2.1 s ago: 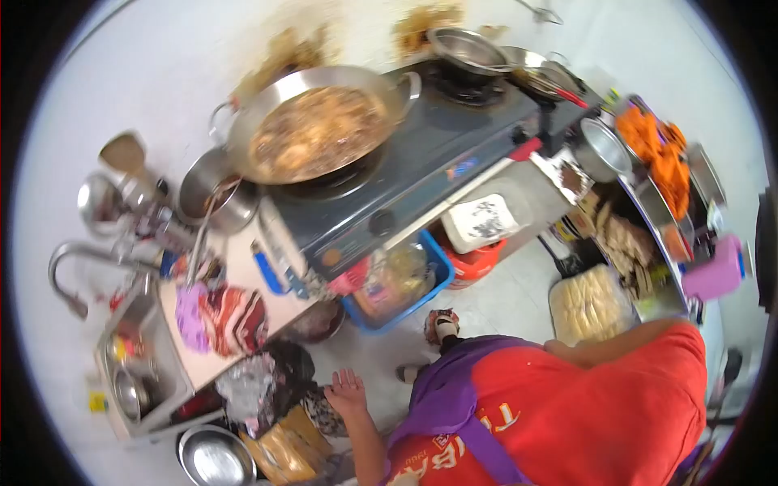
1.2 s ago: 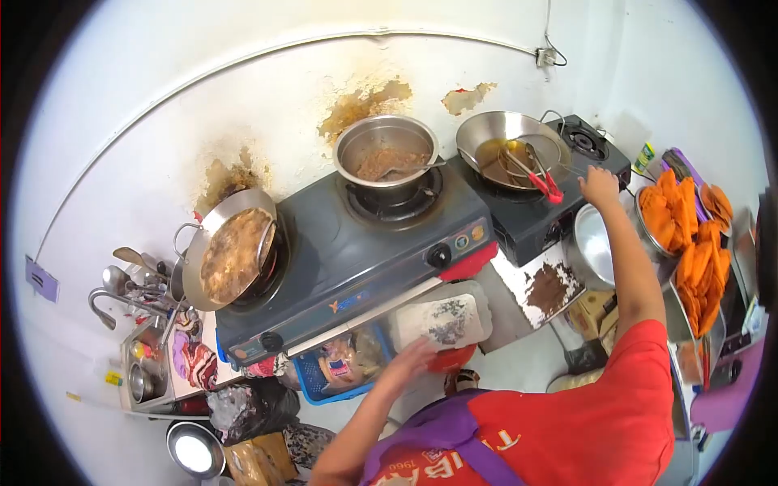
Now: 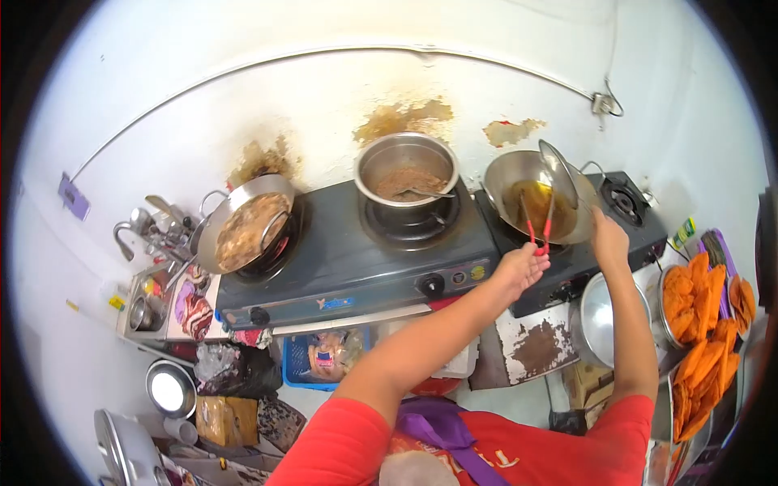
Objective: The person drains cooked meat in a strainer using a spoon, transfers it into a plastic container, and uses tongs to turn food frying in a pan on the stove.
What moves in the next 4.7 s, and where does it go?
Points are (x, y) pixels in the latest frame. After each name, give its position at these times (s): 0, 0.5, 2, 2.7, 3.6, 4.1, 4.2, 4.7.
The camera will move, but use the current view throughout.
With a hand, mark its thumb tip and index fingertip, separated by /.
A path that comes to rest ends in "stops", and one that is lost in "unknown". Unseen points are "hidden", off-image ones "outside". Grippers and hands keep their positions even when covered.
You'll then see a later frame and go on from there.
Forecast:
wire mesh strainer: (559, 176) (559, 182) (497, 117) (319, 176) (270, 203) (238, 248) (223, 261) (162, 355)
steel cooking bowl: (407, 171) (407, 171) (407, 171) (417, 169) (418, 163) (411, 165) (412, 165) (330, 252)
red-handled tongs: (537, 226) (542, 229) (508, 216) hidden hidden hidden hidden hidden
cooked ground meat: (407, 183) (407, 183) (407, 183) (418, 179) (420, 169) (417, 170) (416, 169) (333, 265)
left hand: (533, 242)/(543, 251) (541, 243)/(543, 253) (484, 187)/(493, 197) (302, 266)/(317, 252) (247, 305)/(263, 290) (230, 344)/(243, 328) (224, 353)/(235, 336) (173, 401)/(177, 390)
right hand: (600, 228)/(595, 210) (615, 231)/(605, 212) (526, 233)/(519, 225) (453, 163)/(470, 148) (460, 168)/(460, 173) (461, 175)/(462, 179) (461, 174)/(462, 178) (394, 264)/(397, 260)

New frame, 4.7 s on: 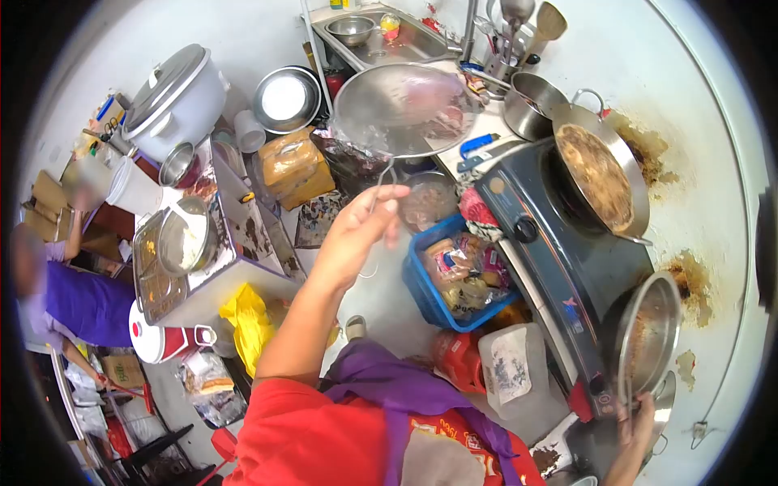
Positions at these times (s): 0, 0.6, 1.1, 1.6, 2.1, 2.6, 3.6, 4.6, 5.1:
wire mesh strainer: (404, 113) (299, 85) (313, 43) (369, 28) (386, 66) (392, 62) stops
steel cooking bowl: (647, 338) (415, 107) (400, 53) (400, 42) (387, 37) (419, 32) stops
metal spoon: hidden (420, 147) (391, 82) (392, 75) (390, 67) (385, 73) stops
clear plastic container: hidden hidden hidden hidden (176, 97) (176, 97) (159, 171) outside (386, 1)
clear plastic lid: hidden hidden hidden hidden hidden (171, 140) (159, 171) (360, 7) (412, 18)
white plastic spoon: hidden hidden hidden hidden hidden (170, 142) hidden (341, 43) (390, 30)
cooked ground meat: (637, 343) (419, 129) (402, 77) (404, 70) (398, 64) (414, 69) stops
left hand: (394, 203)/(407, 192) (275, 120)/(287, 119) (310, 56)/(316, 60) (353, 36)/(359, 40) (356, 58)/(356, 68) (332, 55)/(330, 60) (131, 187)/(131, 191) (332, 1)/(354, 7) (379, 1)/(409, 17)
right hand: (642, 393)/(640, 386) (442, 151)/(442, 150) (409, 73)/(417, 73) (412, 66)/(421, 71) (412, 68)/(413, 81) (428, 83)/(422, 88) (439, 59)/(454, 62) (347, 16)/(366, 4) (385, 16)/(400, 20)

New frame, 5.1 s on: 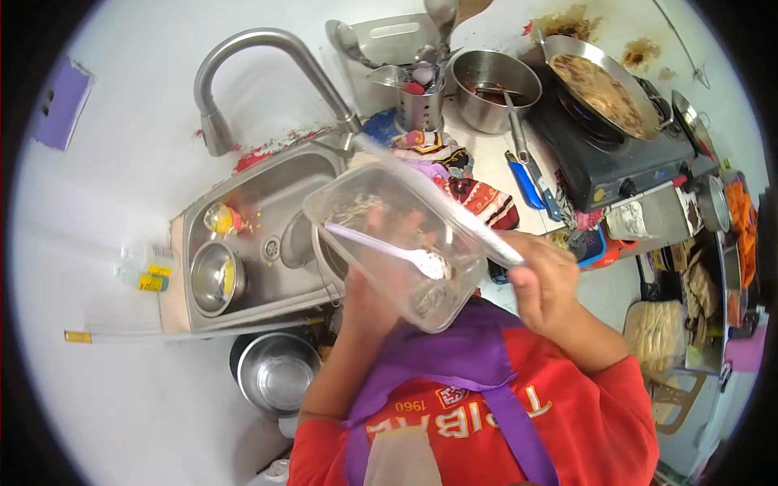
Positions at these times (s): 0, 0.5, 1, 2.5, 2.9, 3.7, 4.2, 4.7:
metal spoon: (411, 269) (411, 269) (411, 269) (411, 269) (411, 269) (411, 269) (411, 269) (390, 251)
clear plastic container: (391, 247) (402, 234) (414, 229) (494, 204) (484, 204) stops
clear plastic lid: (440, 202) (540, 209) (541, 187) hidden hidden hidden hidden hidden
white plastic spoon: (391, 249) (391, 247) (390, 249) (502, 206) (492, 216) (518, 143) (502, 152) (502, 152)
red patterned cloth: (479, 203) (479, 203) (476, 206) (570, 218) (570, 224) (564, 232) (550, 245) (473, 226)
left hand: (352, 259)/(391, 202) (339, 238)/(392, 189) (340, 236)/(395, 188) (490, 203)/(493, 195) (482, 199)/(481, 199) (495, 145)/(499, 134) (432, 178)/(424, 160) (428, 301)/(433, 282)
right hand: (498, 272)/(494, 239) (577, 217)/(558, 218) (474, 235)/(467, 211) (598, 199)/(585, 199) (600, 205)/(583, 199) (592, 211)/(578, 211) (577, 206)/(565, 216) (486, 206)/(468, 205)

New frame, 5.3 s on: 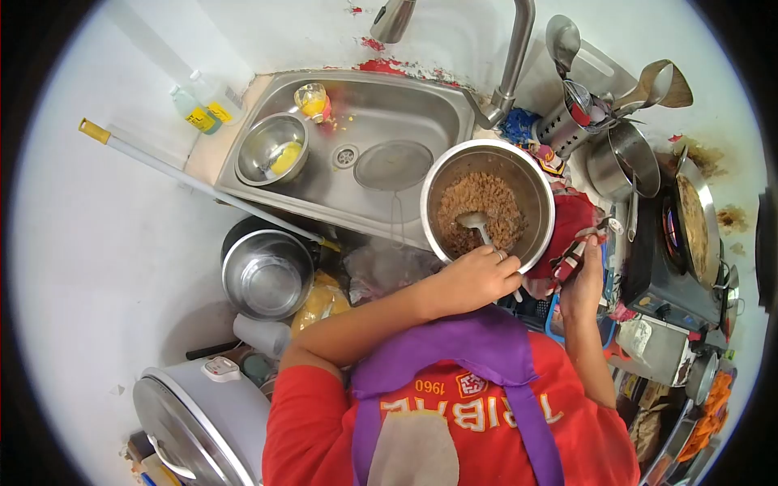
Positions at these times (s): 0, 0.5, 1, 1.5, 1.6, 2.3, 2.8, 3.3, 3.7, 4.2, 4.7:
wire mesh strainer: (394, 166) (394, 166) (394, 166) (394, 166) (394, 166) (401, 152) (387, 162) (377, 200) (367, 191) (346, 173) (339, 161)
steel cooking bowl: (487, 207) (487, 211) (492, 211) (490, 212) (490, 213) (483, 210) (487, 213) (500, 185) (455, 126) (389, 114) (340, 98)
metal spoon: (481, 232) (420, 166) (368, 168) (377, 168) (377, 168) (410, 167) (378, 169) (356, 201) (348, 196) (328, 179) (319, 169)
red patterned cloth: (565, 241) (543, 251) (525, 259) (523, 260) (522, 262) (527, 254) (532, 248) (539, 228) (506, 164) (421, 97) (352, 83)
cooked ground meat: (479, 211) (477, 214) (475, 213) (475, 214) (474, 213) (481, 215) (480, 217) (484, 198) (449, 136) (378, 132) (332, 142)
left hand: (504, 285)/(521, 274) (408, 172)/(414, 158) (361, 171)/(360, 165) (406, 198)/(379, 190) (408, 183)/(369, 175) (411, 179)/(422, 185) (385, 194)/(388, 191) (361, 231)/(366, 226) (347, 238)/(359, 234) (330, 232)/(346, 218) (324, 224)/(338, 207)
right hand: (594, 242)/(581, 232) (563, 242)/(550, 226) (536, 231)/(538, 225) (536, 234)/(539, 228) (536, 234)/(538, 227) (538, 233)/(538, 223) (542, 217)/(546, 205) (543, 208)/(551, 190) (510, 136)/(525, 121) (422, 115)/(430, 93) (367, 104)/(355, 77)

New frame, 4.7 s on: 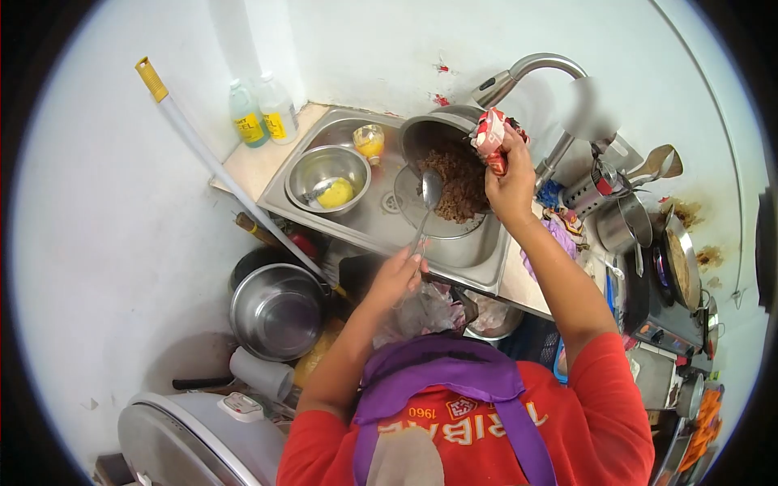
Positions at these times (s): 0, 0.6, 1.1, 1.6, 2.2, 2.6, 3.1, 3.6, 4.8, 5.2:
wire mesh strainer: (440, 202) (438, 180) (432, 168) (436, 159) (446, 154) (452, 155) (450, 153) (449, 151) (432, 169) (409, 162)
steel cooking bowl: (450, 146) (443, 123) (436, 113) (437, 98) (444, 85) (449, 82) (447, 70) (447, 61) (511, 100) (502, 177)
metal spoon: (428, 204) (432, 185) (435, 175) (438, 168) (444, 164) (450, 163) (451, 162) (452, 161) (420, 176) (396, 170)
red patterned cloth: (494, 139) (485, 123) (485, 111) (488, 105) (498, 93) (498, 91) (502, 81) (507, 70) (565, 133) (542, 191)
cooked ground meat: (457, 182) (448, 171) (446, 163) (446, 156) (453, 152) (458, 153) (458, 152) (458, 149) (439, 171) (413, 164)
left hand: (418, 257)/(427, 244) (422, 238)/(430, 222) (422, 231)/(430, 214) (425, 223)/(431, 206) (430, 224)/(437, 204) (432, 225)/(440, 205) (429, 224)/(438, 206) (427, 225)/(436, 208) (406, 237)/(415, 229) (388, 231)/(392, 215)
right hand: (498, 159)/(502, 136) (491, 144)/(489, 121) (492, 132)/(488, 112) (495, 124)/(493, 101) (506, 116)/(504, 91) (514, 118)/(511, 97) (512, 108)/(512, 99) (516, 97)/(521, 88) (565, 131)/(584, 119) (539, 193)/(553, 182)

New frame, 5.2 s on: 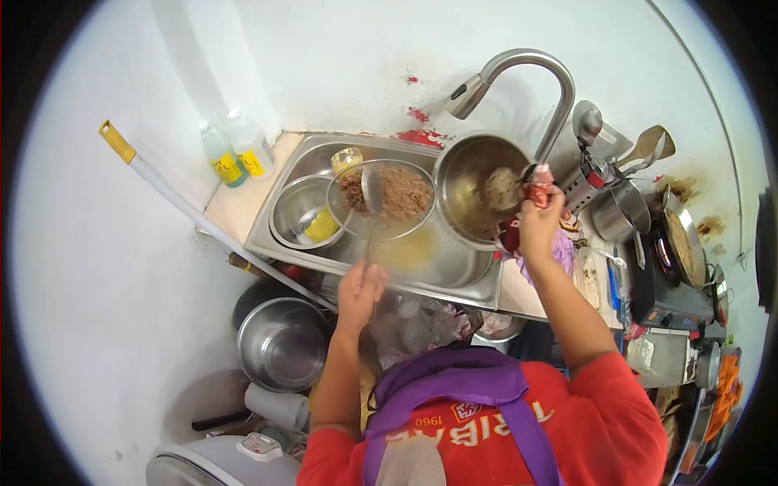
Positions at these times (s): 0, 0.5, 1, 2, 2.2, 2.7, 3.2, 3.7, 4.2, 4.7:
wire mesh strainer: (382, 199) (389, 197) (392, 192) (382, 184) (382, 183) (374, 185) (371, 186) (383, 185) (377, 182) (386, 178)
steel cooking bowl: (486, 190) (460, 178) (461, 186) (469, 192) (468, 172) (450, 152) (463, 160) (465, 195) (464, 185) (443, 189)
metal spoon: (372, 204) (375, 202) (375, 196) (362, 187) (362, 185) (352, 191) (350, 190) (363, 190) (351, 185) (354, 181)
red patterned cloth: (530, 198) (491, 176) (488, 175) (514, 183) (514, 172) (495, 168) (497, 149) (480, 170) (496, 170) (477, 203)
cooked ground meat: (390, 193) (400, 191) (403, 186) (395, 176) (395, 173) (388, 176) (385, 176) (397, 177) (391, 174) (400, 172)
left hand: (373, 267)/(376, 249) (377, 264)/(377, 243) (377, 258)/(385, 251) (371, 252)/(372, 230) (371, 252)/(372, 229) (363, 257)/(363, 234) stops
right hand: (527, 201)/(541, 187) (493, 173)/(503, 166) (492, 174)/(497, 165) (513, 179)/(516, 172) (516, 167)/(522, 160) (496, 156)/(502, 147) (499, 148)/(509, 138) (488, 189)/(490, 173) (496, 179)/(502, 166) (486, 177)/(480, 181)

